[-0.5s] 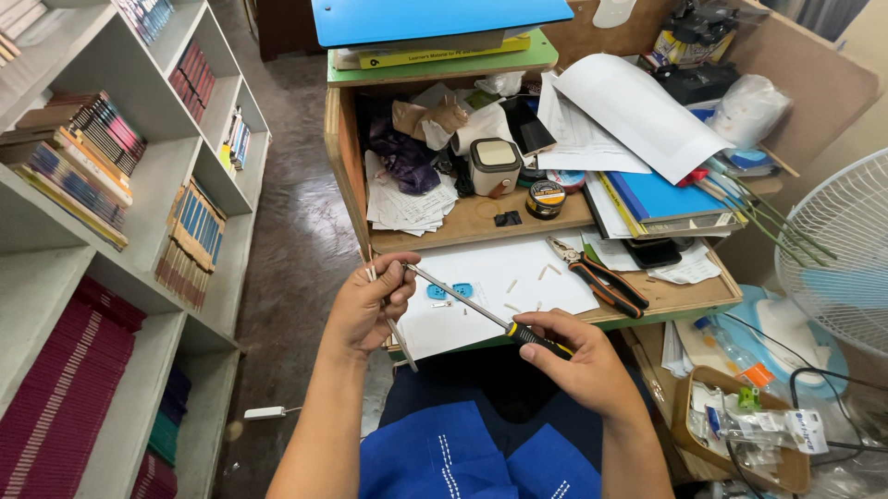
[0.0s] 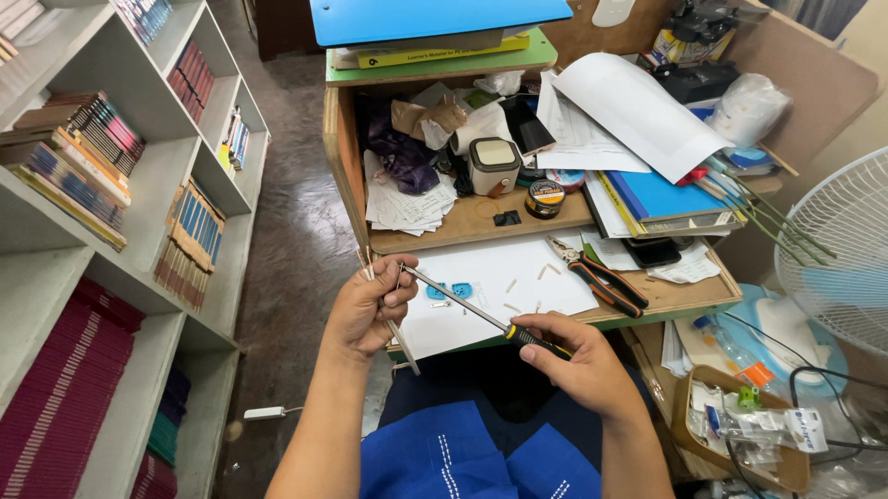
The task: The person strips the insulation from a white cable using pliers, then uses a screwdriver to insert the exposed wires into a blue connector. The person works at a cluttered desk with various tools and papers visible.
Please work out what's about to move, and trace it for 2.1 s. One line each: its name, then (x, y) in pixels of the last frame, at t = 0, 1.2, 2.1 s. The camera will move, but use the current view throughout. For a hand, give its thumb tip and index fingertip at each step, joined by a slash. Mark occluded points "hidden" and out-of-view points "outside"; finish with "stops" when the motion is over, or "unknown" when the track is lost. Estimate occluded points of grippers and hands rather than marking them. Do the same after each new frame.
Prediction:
screwdriver with black and yellow handle: (506, 328) (519, 347) (499, 339)
left hand: (399, 267)/(413, 262) (418, 288)/(432, 286) (415, 284)/(427, 287)
right hand: (523, 351)/(513, 323) (547, 357)/(527, 350) (506, 357)/(497, 335)

